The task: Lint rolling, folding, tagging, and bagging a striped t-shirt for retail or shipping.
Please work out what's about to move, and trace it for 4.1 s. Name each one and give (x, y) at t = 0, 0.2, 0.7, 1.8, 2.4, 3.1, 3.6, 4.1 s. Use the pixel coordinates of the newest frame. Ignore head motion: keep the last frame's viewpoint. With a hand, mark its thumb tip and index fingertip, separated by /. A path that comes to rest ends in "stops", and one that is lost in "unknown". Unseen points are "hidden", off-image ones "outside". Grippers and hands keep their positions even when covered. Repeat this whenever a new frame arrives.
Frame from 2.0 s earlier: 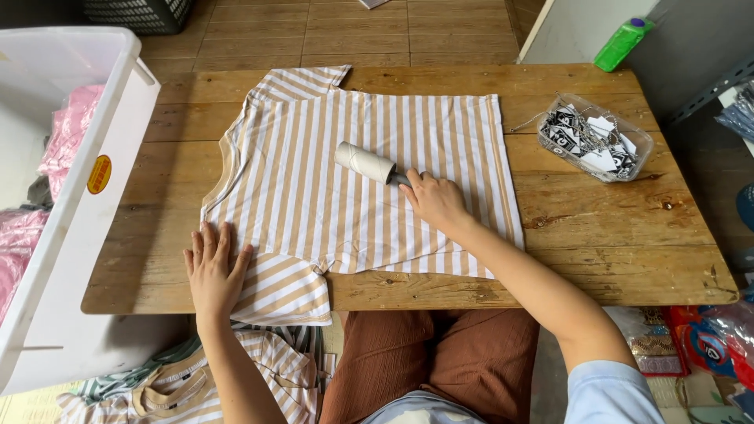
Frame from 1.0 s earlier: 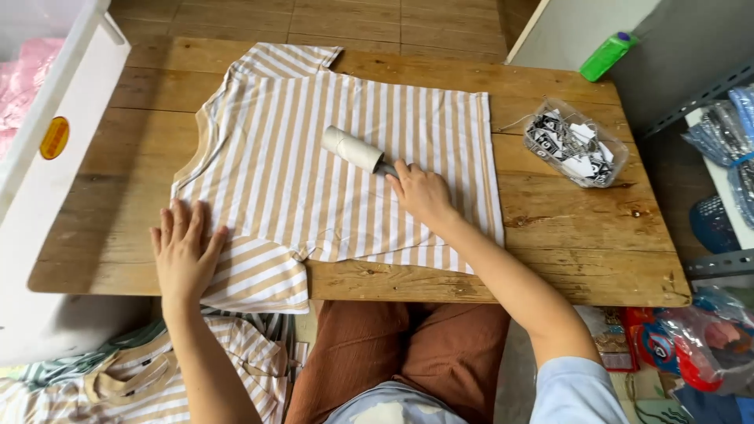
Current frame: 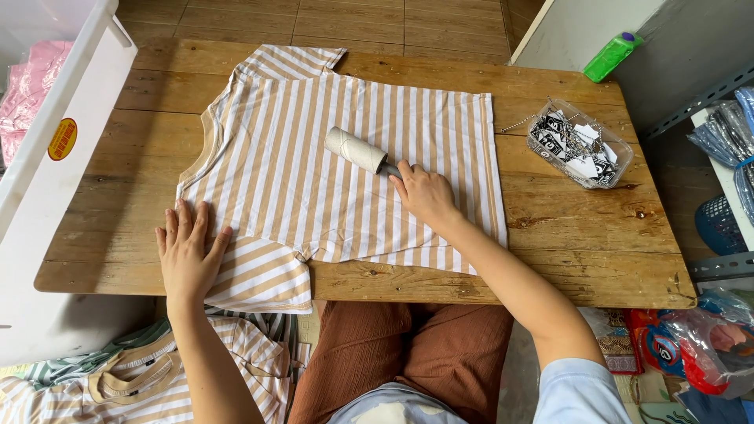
beige and white striped t-shirt: (335, 171) (335, 171) (335, 171) (331, 179) (329, 160) (329, 177) (328, 189) (328, 189)
white lint roller with gray handle: (373, 159) (374, 161) (371, 157) (268, 145) (311, 59) (303, 47) (297, 137) (452, 171)
left hand: (232, 227)/(205, 202) (231, 227)/(204, 202) (210, 228)/(184, 199) (232, 339)/(231, 330) (309, 236)/(284, 202) (308, 238)/(282, 204) (311, 243)/(285, 211) (312, 242)/(286, 209)
right hand: (393, 177)/(405, 172) (393, 179)/(404, 173) (391, 176)/(402, 168) (293, 148)/(306, 145) (326, 76)/(336, 69) (318, 67)/(330, 59) (323, 158)/(333, 139) (464, 205)/(480, 193)

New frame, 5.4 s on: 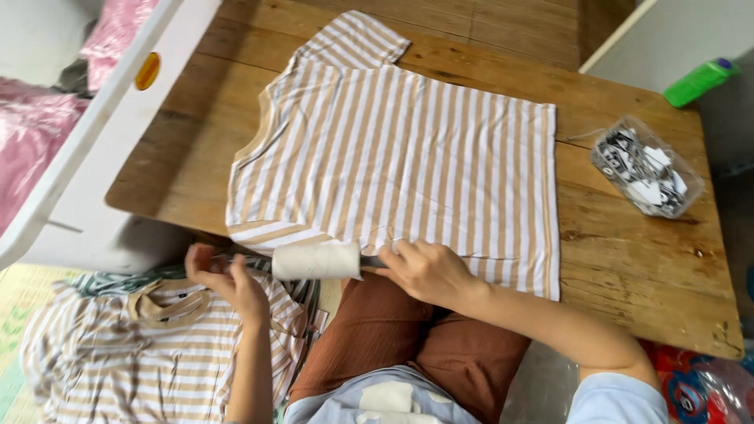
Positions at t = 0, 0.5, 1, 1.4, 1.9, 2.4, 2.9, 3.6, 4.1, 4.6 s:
beige and white striped t-shirt: (389, 168) (385, 174) (384, 164) (387, 168) (386, 163) (389, 166) (396, 166) (417, 140) (408, 136) (420, 160)
white lint roller with gray handle: (346, 260) (328, 131) (391, 33) (476, 173) (498, 262) (640, 249) stops
left hand: (241, 251)/(194, 247) (264, 302)/(267, 291) (265, 295)/(271, 281) (283, 288)/(285, 280) (280, 287)/(281, 285) (262, 302)/(269, 289) (225, 255)/(240, 243) (300, 134)/(284, 112) (259, 153)/(253, 144) (267, 183)/(270, 156)
right hand: (381, 268)/(386, 249) (348, 135)/(362, 132) (407, 53)/(419, 59) (490, 192)/(504, 194) (517, 289)/(532, 291) (639, 286)/(656, 287) (543, 293)/(542, 288) (561, 200)/(583, 177) (552, 228)/(560, 206) (568, 260)/(557, 253)

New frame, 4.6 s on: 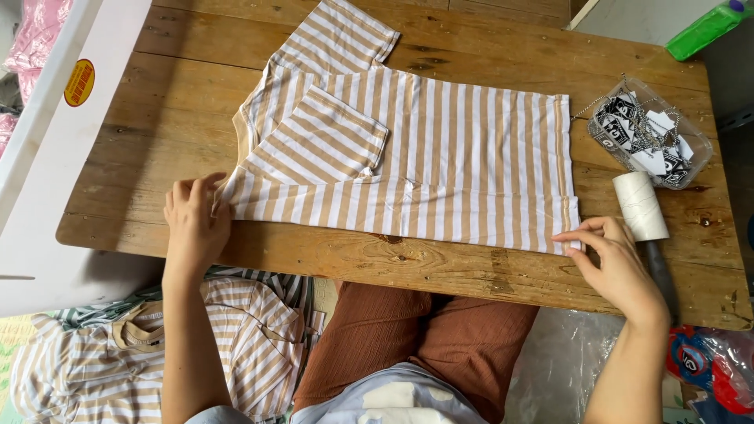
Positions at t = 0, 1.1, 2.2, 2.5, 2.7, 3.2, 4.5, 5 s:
beige and white striped t-shirt: (398, 154) (398, 169) (412, 186) (412, 190) (411, 188) (419, 193) (414, 191) (418, 178)
left hand: (223, 207)/(222, 176) (336, 42)/(315, 18) (267, 196)/(272, 162) (269, 109)/(245, 94) (271, 156)/(241, 161) (277, 168)/(269, 141) (291, 97)/(283, 114) (286, 93)/(286, 88)
right hand: (572, 251)/(559, 242) (547, 121)/(541, 101) (570, 174)/(567, 162) (557, 177)/(563, 165) (551, 194)/(562, 174) (571, 185)/(567, 180) (554, 156)/(555, 151) (580, 147)/(577, 140)

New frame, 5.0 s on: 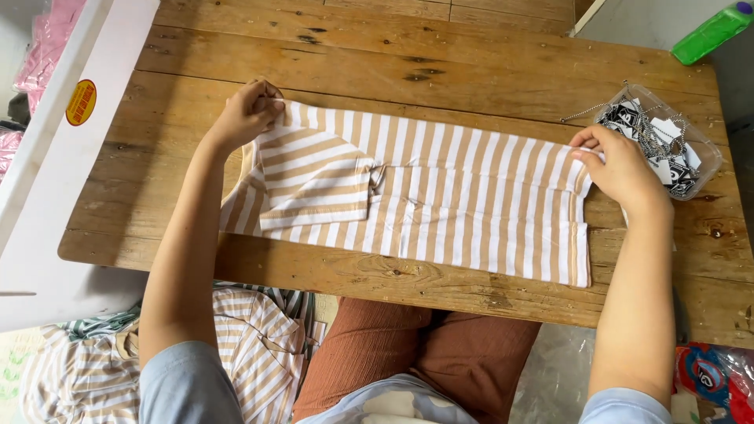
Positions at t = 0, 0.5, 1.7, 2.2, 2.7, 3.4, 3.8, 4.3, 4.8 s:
beige and white striped t-shirt: (412, 191) (407, 185) (398, 186) (403, 181) (402, 179) (378, 192) (333, 165) (317, 172) (315, 177)
left hand: (280, 108)/(280, 103) (269, 109)/(280, 96) (389, 197)/(379, 143) (436, 240)/(433, 184) (438, 235)/(432, 179) (389, 97)/(444, 91) (321, 98)/(376, 93) (236, 105)/(288, 92) (186, 95)/(202, 77)
right hand: (580, 156)/(576, 149) (372, 206)/(344, 188) (498, 181)/(523, 149) (560, 183)/(600, 188) (562, 174)/(591, 182) (468, 70)/(476, 57) (441, 110)/(434, 92) (352, 167)/(368, 132) (348, 171)/(367, 136)

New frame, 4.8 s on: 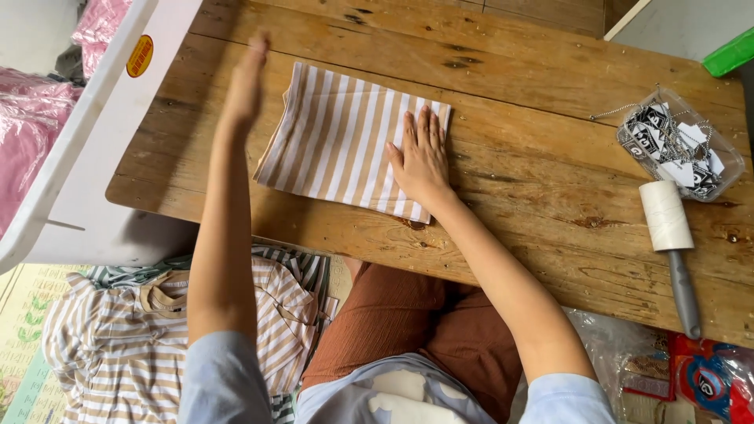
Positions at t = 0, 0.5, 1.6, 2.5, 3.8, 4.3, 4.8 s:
beige and white striped t-shirt: (356, 140) (356, 140) (377, 128) (483, 155) (445, 183) stops
small metal ball chain for tag: hidden hidden hidden hidden hidden (681, 123) (726, 89)
left hand: (257, 44)/(266, 33) (372, 96)/(361, 65) (387, 140)/(380, 154) (452, 59)/(485, 86) (467, 140)/(459, 97) stops
right hand: (389, 140)/(410, 110) (393, 125)/(412, 96) (433, 106)/(436, 98) (469, 220)/(445, 207) (685, 121)/(682, 110) (682, 125)/(681, 121) (717, 90)/(713, 89)

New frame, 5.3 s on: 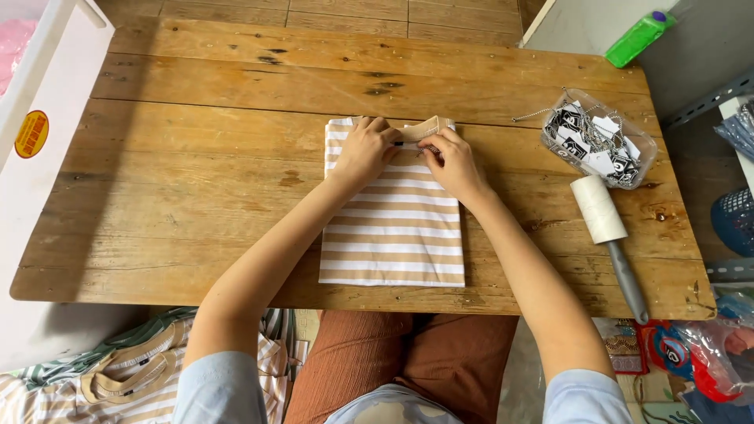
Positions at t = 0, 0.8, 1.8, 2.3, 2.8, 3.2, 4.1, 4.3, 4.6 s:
small metal ball chain for tag: (418, 148) (411, 148) (405, 137) stops
right hand: (426, 153)/(419, 147) (417, 153)/(418, 150) (409, 138)/(405, 130) stops

